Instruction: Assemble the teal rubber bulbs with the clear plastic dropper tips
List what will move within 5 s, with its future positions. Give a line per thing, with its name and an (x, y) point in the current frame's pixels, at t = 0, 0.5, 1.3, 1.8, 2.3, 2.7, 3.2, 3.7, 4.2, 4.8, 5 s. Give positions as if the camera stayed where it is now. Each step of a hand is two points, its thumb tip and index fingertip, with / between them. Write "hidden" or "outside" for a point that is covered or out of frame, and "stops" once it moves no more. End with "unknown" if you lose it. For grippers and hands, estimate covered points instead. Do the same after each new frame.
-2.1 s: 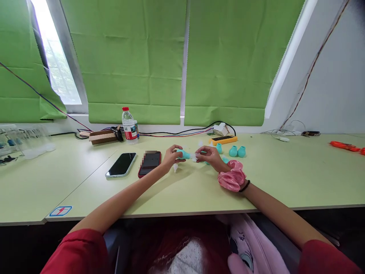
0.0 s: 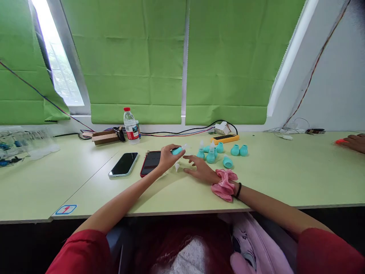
teal rubber bulb: (177, 151) (178, 155) (181, 159) (185, 161) (182, 159) (184, 160) (183, 161) (185, 166) (181, 166) (177, 165) (180, 160)
clear plastic dropper tip: (185, 148) (185, 153) (187, 156) stops
small translucent nozzle cap: (177, 167) (191, 164) (191, 153) (191, 155) (191, 152) (192, 152) (191, 155) (192, 153) (192, 151) (190, 155) (190, 156)
left hand: (184, 151)/(182, 149) (183, 155)/(184, 153) (190, 158)/(190, 155) (190, 158)/(189, 155) (190, 155)/(192, 152) (192, 156)/(190, 151) (192, 159)/(190, 156) (192, 153)/(190, 150) (191, 157)/(192, 157) (189, 160)/(188, 162) (190, 159)/(189, 164)
right hand: (185, 170)/(182, 159) (192, 167)/(188, 165) (192, 152)/(195, 154) (193, 151)/(195, 154) (195, 150)/(196, 153) (195, 150)/(196, 154) (193, 152)/(194, 154) (196, 149)/(198, 153) (195, 150)/(194, 149) (193, 155)/(193, 157) (193, 154)/(195, 157)

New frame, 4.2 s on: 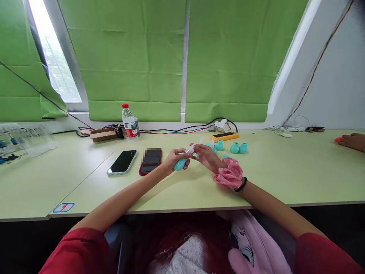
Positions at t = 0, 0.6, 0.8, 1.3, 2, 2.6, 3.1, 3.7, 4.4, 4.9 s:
teal rubber bulb: (180, 164) (176, 163) (179, 158) (182, 160) (187, 166) (188, 166) (187, 166) (187, 166) (190, 162) (193, 164)
left hand: (191, 155)/(192, 155) (189, 158)/(188, 160) (190, 157)/(189, 162) (191, 158)/(189, 155) (243, 204)/(251, 202) (262, 213)/(258, 210) (262, 214)/(255, 213) stops
right hand: (195, 148)/(193, 147) (192, 153)/(193, 155) (193, 152)/(195, 155) (193, 150)/(194, 155) (192, 148)/(197, 152) (193, 148)/(198, 152) (191, 149)/(197, 152) (191, 150)/(197, 154) (193, 150)/(195, 154) (189, 155)/(192, 157)

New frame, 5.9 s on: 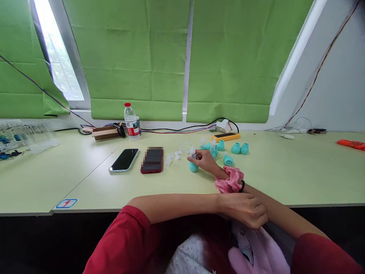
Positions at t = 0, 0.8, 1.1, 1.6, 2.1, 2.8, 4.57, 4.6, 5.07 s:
teal rubber bulb: (193, 165) (221, 152) (238, 155) stops
clear plastic dropper tip: (193, 155) (225, 141) (239, 146) (242, 148) stops
small translucent nozzle cap: (192, 150) (226, 135) (239, 142) (244, 144) stops
teal bulb with clear tip: hidden (201, 152) (201, 152) (201, 152) (201, 152) (196, 148) (196, 143) stops
left hand: (261, 215)/(254, 215) (251, 214)/(247, 206) (213, 168)/(213, 167) (187, 154)/(189, 153) (187, 156)/(192, 150) (192, 160)/(195, 160) (190, 136)/(193, 135) (191, 136)/(193, 136) (186, 135)/(185, 135)
right hand: (188, 158)/(195, 161) (219, 143)/(221, 144) (234, 146)/(241, 150) (237, 143)/(246, 138) (220, 150)/(223, 148) (198, 159)/(197, 157) unknown

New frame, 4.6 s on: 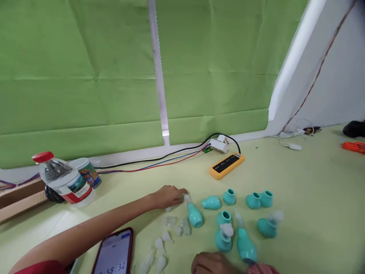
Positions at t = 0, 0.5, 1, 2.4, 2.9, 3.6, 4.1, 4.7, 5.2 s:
teal bulb with clear tip: (194, 215) (195, 227) (184, 254) (207, 269) stops
clear plastic dropper tip: (148, 262) (148, 262) hidden outside outside outside outside stops
left hand: (182, 201)/(187, 194) (173, 214)/(171, 209) outside outside outside outside outside outside outside

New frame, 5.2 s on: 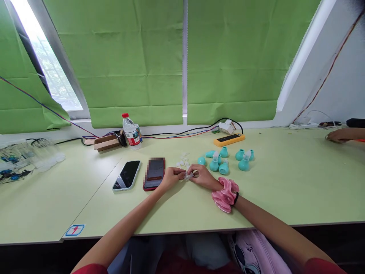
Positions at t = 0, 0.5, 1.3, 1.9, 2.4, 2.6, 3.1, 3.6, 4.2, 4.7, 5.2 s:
teal rubber bulb: hidden hidden hidden hidden hidden hidden hidden (222, 155) (223, 155) (198, 177) (201, 178)
clear plastic dropper tip: (188, 177) (189, 176) (188, 174) (187, 173) (185, 171) (186, 173) (185, 172) (187, 176) (187, 177) (184, 168) (191, 177)
left hand: (186, 173)/(188, 174) (186, 173)/(188, 174) (186, 178)/(190, 175) (185, 178)/(188, 171) (183, 177)/(183, 174) (183, 178)/(185, 172) (184, 176)/(185, 168) (184, 179)/(186, 175) (184, 180)/(187, 174) (184, 173)/(184, 166) (188, 176)/(190, 174)
right hand: (192, 177)/(188, 177) (192, 177)/(187, 174) (189, 176)/(187, 174) (190, 177)/(186, 172) (195, 169)/(192, 165) (195, 169)/(191, 167) (199, 166)/(196, 165) (220, 158)/(218, 151) (219, 156)/(220, 153) (197, 179)/(194, 173) (198, 180)/(196, 175)

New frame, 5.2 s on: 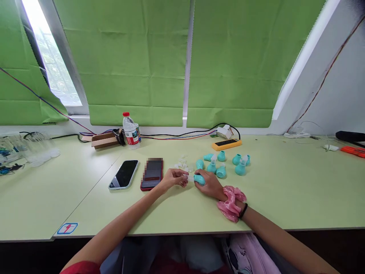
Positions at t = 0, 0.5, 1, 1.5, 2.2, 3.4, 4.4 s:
left hand: (187, 177)/(189, 175) (191, 179)/(191, 177) (193, 181)/(192, 179) (185, 169)/(188, 163) (176, 173)/(180, 174) (187, 174)/(187, 172) (184, 169)/(184, 173)
right hand: (196, 181)/(194, 176) (196, 183)/(193, 181) (194, 187)/(195, 187) (193, 180)/(196, 184) (193, 181)/(193, 183) (192, 181)/(191, 180) (189, 180)/(190, 176)

